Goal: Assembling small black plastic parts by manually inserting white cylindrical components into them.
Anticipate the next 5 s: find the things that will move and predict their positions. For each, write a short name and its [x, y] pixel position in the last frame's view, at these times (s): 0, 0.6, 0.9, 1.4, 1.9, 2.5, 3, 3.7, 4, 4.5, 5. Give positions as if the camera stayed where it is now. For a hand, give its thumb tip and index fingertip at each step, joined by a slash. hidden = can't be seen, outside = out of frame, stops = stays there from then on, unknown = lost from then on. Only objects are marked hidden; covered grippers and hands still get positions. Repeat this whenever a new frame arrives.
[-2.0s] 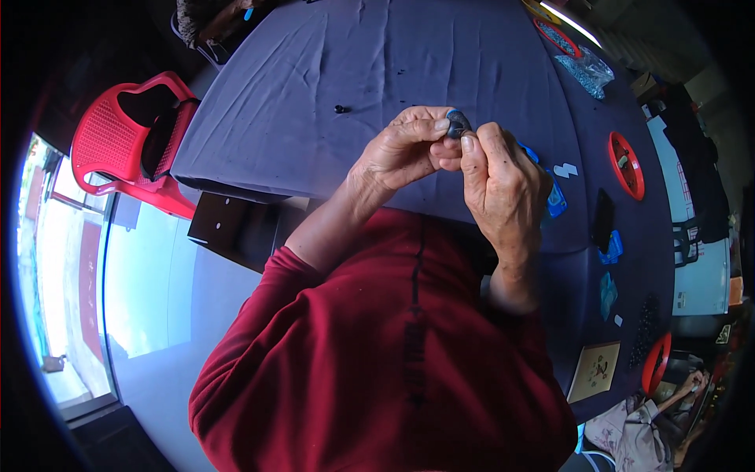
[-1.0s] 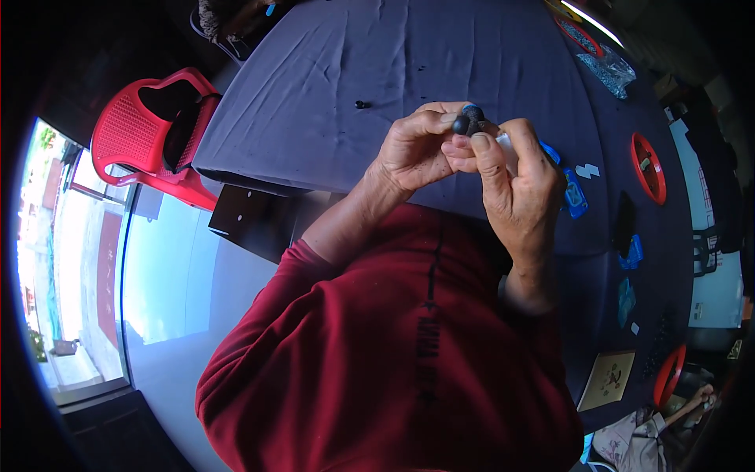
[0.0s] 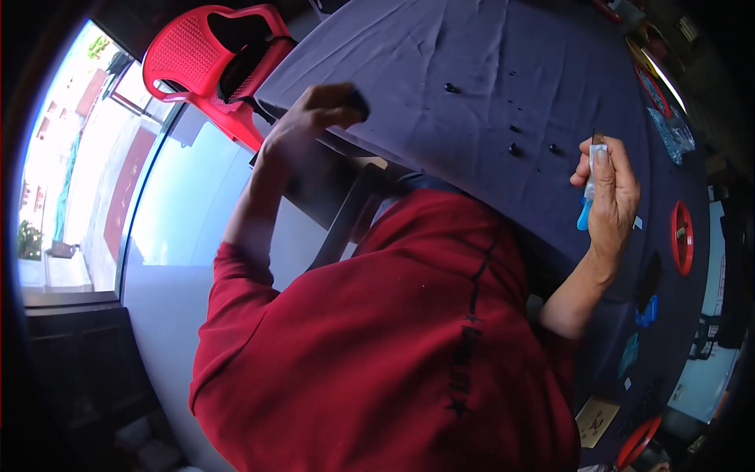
knife with blue handle and white-wrapped blade: [592, 181] [592, 179] [594, 179] [605, 187] [595, 173] [596, 162] [607, 175] [604, 169] [595, 164] [588, 163] [583, 164]
small black plastic part: [451, 87] [451, 87] [474, 92] [538, 111] [579, 136] [581, 152] stops
left hand: [359, 117]/[356, 116] [424, 87]/[417, 84] [448, 85]/[439, 80] [531, 102]/[541, 108] [569, 125]/[582, 135] [567, 141]/[582, 152] [568, 140]/[583, 147] [567, 143]/[579, 152] stops
right hand: [603, 145]/[583, 144] [602, 139]/[580, 141] [606, 141]/[585, 145] [620, 146]/[600, 156] [606, 161]/[594, 178] [598, 160]/[593, 178] [587, 153]/[594, 162] [591, 159]/[589, 157] [597, 167]/[587, 169] [591, 166]/[585, 173] [587, 166]/[584, 173]

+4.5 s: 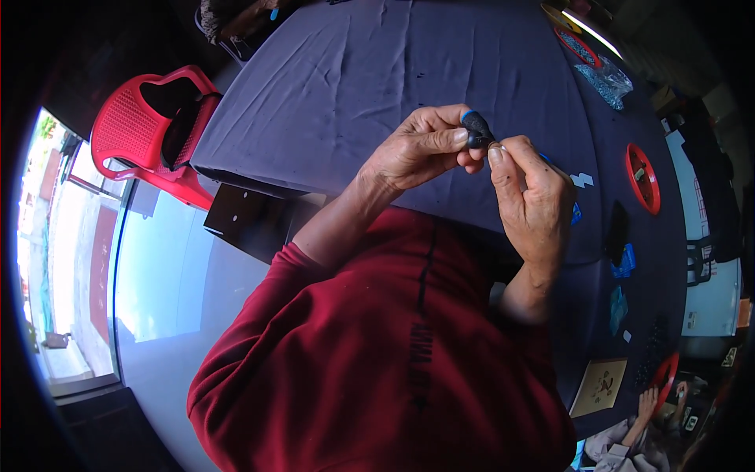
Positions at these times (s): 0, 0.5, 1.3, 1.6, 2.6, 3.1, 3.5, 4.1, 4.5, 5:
knife with blue handle and white-wrapped blade: [495, 145] [490, 148] [512, 152] [513, 148] [499, 138] [496, 142] [522, 138] [480, 127] [485, 130] [490, 130]
left hand: [463, 131]/[477, 139] [463, 129]/[479, 138] [471, 138]/[485, 147] [475, 142]/[487, 149] [314, 137]/[316, 141] [246, 183]/[257, 179] [246, 215]/[246, 209] [243, 194]/[239, 188] [383, 166]/[380, 154] [439, 154]/[434, 139]
right hand: [497, 148]/[496, 155] [493, 148]/[495, 156] [485, 146]/[494, 144] [483, 143]/[494, 146] [491, 131]/[493, 151] [488, 135]/[484, 149] [512, 123]/[508, 138] [476, 134]/[480, 119] [475, 134]/[487, 130] [484, 135]/[493, 132]

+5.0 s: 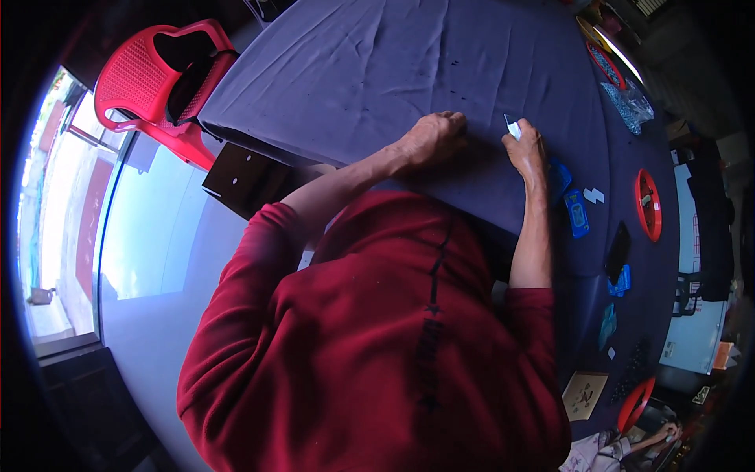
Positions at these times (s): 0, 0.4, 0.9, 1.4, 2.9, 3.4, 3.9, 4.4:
knife with blue handle and white-wrapped blade: [514, 130] [532, 127] [528, 172] [527, 172] [544, 153] stops
small black plastic part: [473, 137] [488, 133] [495, 160] [501, 157] [526, 139] [524, 139] stops
left hand: [462, 145]/[459, 129] [482, 124]/[487, 136] [495, 131]/[503, 153] [492, 145]/[500, 160] [516, 125]/[523, 147] [512, 128]/[519, 144] unknown
right hand: [508, 134]/[517, 133] [518, 127]/[524, 129] [499, 170]/[507, 144] [507, 164]/[515, 146] [547, 155]/[543, 159] stops

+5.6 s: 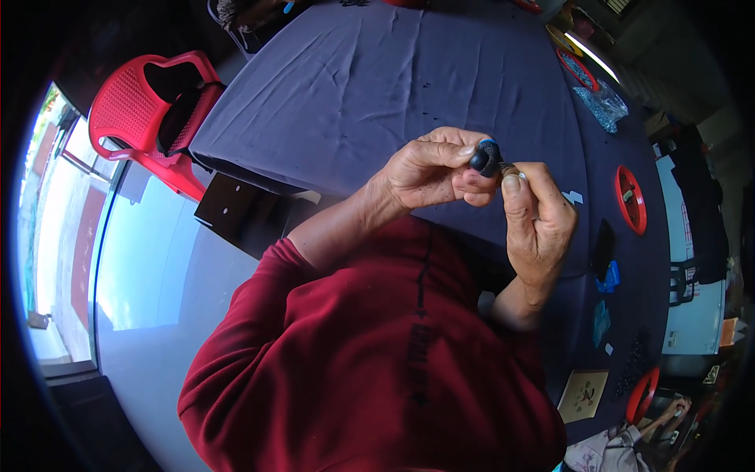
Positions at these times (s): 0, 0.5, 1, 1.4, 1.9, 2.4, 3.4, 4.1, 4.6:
knife with blue handle and white-wrapped blade: [511, 171] [515, 178] [509, 153] [477, 142] [490, 171] [511, 179] [509, 194] [509, 153] [504, 152]
small black plastic part: hidden hidden [476, 150] [472, 152] [466, 156] [481, 171] [483, 174] [483, 140] [486, 147]
left hand: [466, 146]/[490, 165] [469, 157]/[478, 170] [255, 200]/[258, 189] [255, 213]/[258, 201] [291, 181]/[297, 170] [469, 178]/[469, 165] [474, 170]/[481, 165] [475, 135]/[490, 143] [474, 141]/[485, 156]
right hand: [512, 173]/[504, 172] [485, 167]/[495, 168] [497, 154]/[506, 155] [471, 147]/[478, 141] [472, 155]/[469, 148] [486, 175]/[494, 164] [484, 181]/[496, 172] [512, 152]/[512, 168] [505, 151]/[502, 162]

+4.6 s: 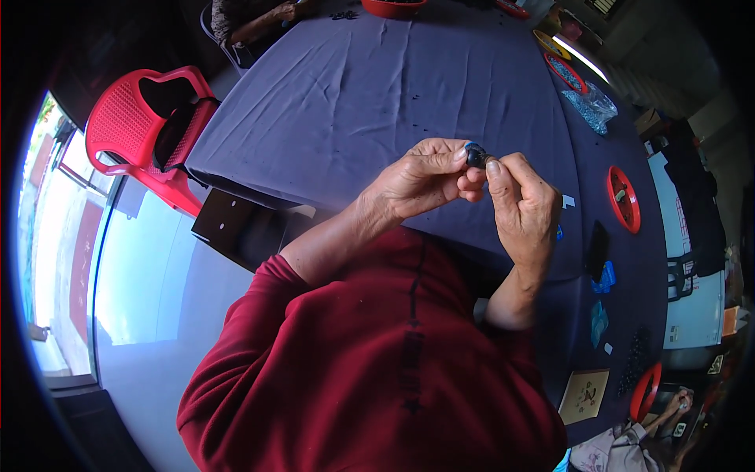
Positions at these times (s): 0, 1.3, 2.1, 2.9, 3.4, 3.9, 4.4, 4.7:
knife with blue handle and white-wrapped blade: [492, 160] [483, 172] [509, 156] [478, 151] stops
left hand: [462, 152]/[474, 166] [459, 148]/[473, 163] [464, 150]/[468, 152] [475, 131]/[475, 138] [447, 121]/[444, 129] [425, 130]/[424, 135] [415, 127]/[415, 131] [418, 124]/[418, 128]
right hand: [493, 160]/[491, 171] [487, 172]/[480, 184] [503, 130]/[497, 138] [504, 124]/[511, 129] [575, 125]/[583, 122] [591, 118]/[596, 110] [577, 121]/[588, 115] [579, 127]/[583, 123]

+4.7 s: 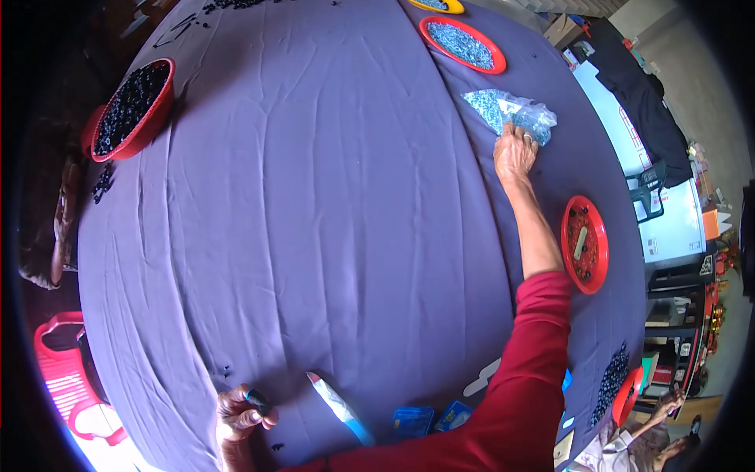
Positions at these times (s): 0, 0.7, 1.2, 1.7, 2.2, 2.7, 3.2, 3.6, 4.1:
clear plastic bag of small silvery-blue components: [510, 114] [509, 153] [508, 154] [509, 160] [511, 157] [503, 161] [516, 158] [518, 179] [512, 174]
right hand: [504, 137]/[510, 129] [522, 165]/[519, 161] [507, 178]/[510, 169] [514, 179]/[513, 171] [503, 163]/[504, 153] [519, 140]/[522, 136] [569, 151]/[567, 151] [566, 194]/[578, 184] [519, 177]/[518, 167]

